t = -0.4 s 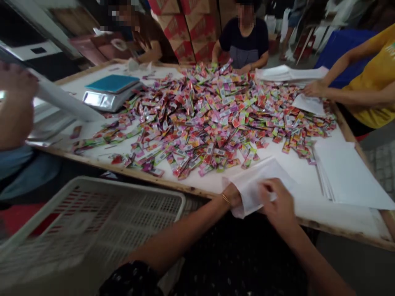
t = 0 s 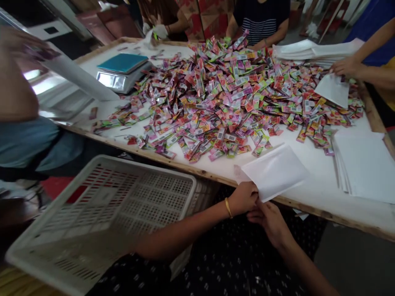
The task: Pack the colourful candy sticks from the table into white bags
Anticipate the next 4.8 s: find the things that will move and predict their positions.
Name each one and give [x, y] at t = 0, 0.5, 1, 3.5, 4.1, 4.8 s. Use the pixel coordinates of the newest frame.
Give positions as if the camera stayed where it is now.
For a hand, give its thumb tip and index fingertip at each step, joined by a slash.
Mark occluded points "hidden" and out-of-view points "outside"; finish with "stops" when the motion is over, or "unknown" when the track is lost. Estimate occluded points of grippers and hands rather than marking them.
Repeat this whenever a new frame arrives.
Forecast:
white padded bag: [273, 173] [277, 174] [292, 190] hidden hidden hidden
bunch of colourful candy sticks: hidden hidden hidden [220, 142] [268, 161] [274, 166]
left hand: [255, 195]/[257, 201] [277, 221]/[272, 222] [213, 192]/[213, 197] [221, 141]/[218, 132] [254, 168]/[258, 156] [264, 150]/[261, 150]
right hand: [257, 200]/[253, 205] [274, 210]/[267, 217] [329, 228]/[327, 228] unknown

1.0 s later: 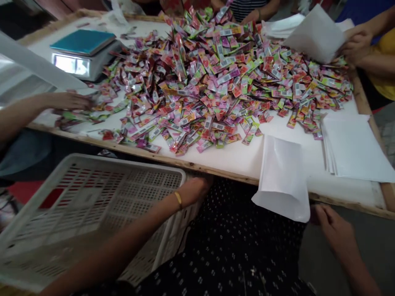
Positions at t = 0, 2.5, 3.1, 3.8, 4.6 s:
bunch of colourful candy sticks: hidden [207, 132] [258, 150] [264, 154] [284, 152]
left hand: [203, 184]/[203, 189] [208, 131]/[205, 122] [245, 157]/[248, 145] [254, 138]/[251, 139] [277, 149]/[273, 148]

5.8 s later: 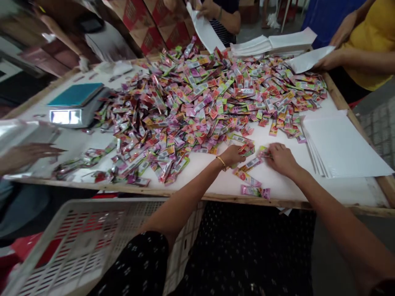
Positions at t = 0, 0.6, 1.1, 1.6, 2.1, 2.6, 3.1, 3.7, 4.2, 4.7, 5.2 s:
bunch of colourful candy sticks: [248, 160] [222, 153] [222, 157] [225, 158] [221, 161] [235, 163] [220, 163] [199, 165] [185, 166] [188, 163] [191, 162]
left hand: [244, 159]/[243, 158] [228, 158]/[226, 157] [231, 161]/[230, 160] [233, 161]/[231, 162] [230, 163]/[227, 163] [240, 160]/[236, 163] [226, 156]/[227, 157] [199, 158]/[201, 158] [185, 159]/[190, 158] [188, 156]/[195, 156] [192, 157]/[196, 157]
right hand: [268, 159]/[267, 155] [242, 180]/[235, 171] [250, 167]/[250, 161] [245, 169]/[244, 165] [252, 193]/[242, 172] [248, 161]/[247, 153] [227, 143]/[224, 146] [239, 125]/[243, 119] unknown

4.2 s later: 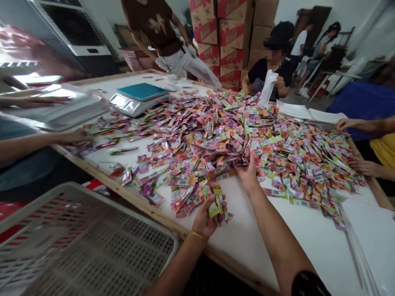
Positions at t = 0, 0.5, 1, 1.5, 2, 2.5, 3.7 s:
bunch of colourful candy sticks: [216, 204] [219, 201] [222, 202] [224, 202] [232, 204] [249, 218] [262, 231]
left hand: [218, 195]/[224, 197] [223, 194]/[229, 196] [225, 196]/[230, 198] [225, 195]/[229, 195] [234, 198]/[240, 200] [254, 212]/[262, 213] [266, 227]/[274, 231]

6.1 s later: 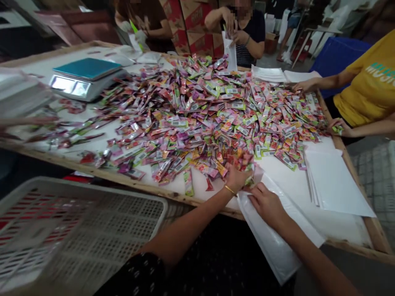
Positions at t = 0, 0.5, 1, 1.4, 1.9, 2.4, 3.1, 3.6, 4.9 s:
white padded bag: [281, 230] [281, 233] [281, 223] [280, 210] [277, 204] [284, 201] [273, 185] [277, 183] [307, 181]
bunch of colourful candy sticks: [242, 169] [253, 177] [262, 168] [264, 161] [271, 146] [275, 149] [280, 141] [283, 145] [281, 148]
left hand: [252, 168]/[247, 166] [264, 185]/[259, 176] [272, 183]/[267, 177] [271, 176]/[268, 166] [281, 161]/[267, 141] [282, 165]/[273, 144] [282, 151]/[272, 140] [285, 155]/[274, 145] [275, 166]/[281, 153]
right hand: [251, 196]/[248, 193] [265, 179]/[261, 180] unknown

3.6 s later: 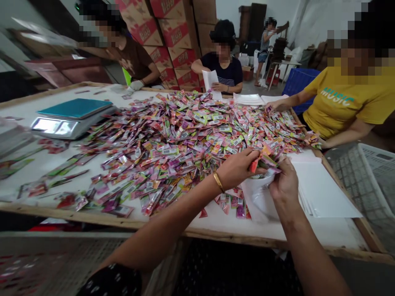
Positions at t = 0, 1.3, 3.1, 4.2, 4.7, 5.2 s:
white padded bag: [264, 197] [283, 192] [266, 188] [272, 214] [280, 220] [299, 223]
left hand: [268, 170]/[259, 161] [263, 180]/[267, 167] [262, 183]/[263, 182] unknown
right hand: [275, 157]/[276, 157] [279, 154]/[278, 161] [254, 156]/[249, 162] [262, 233]/[267, 206] [271, 221]/[268, 205] [277, 218]/[273, 214]

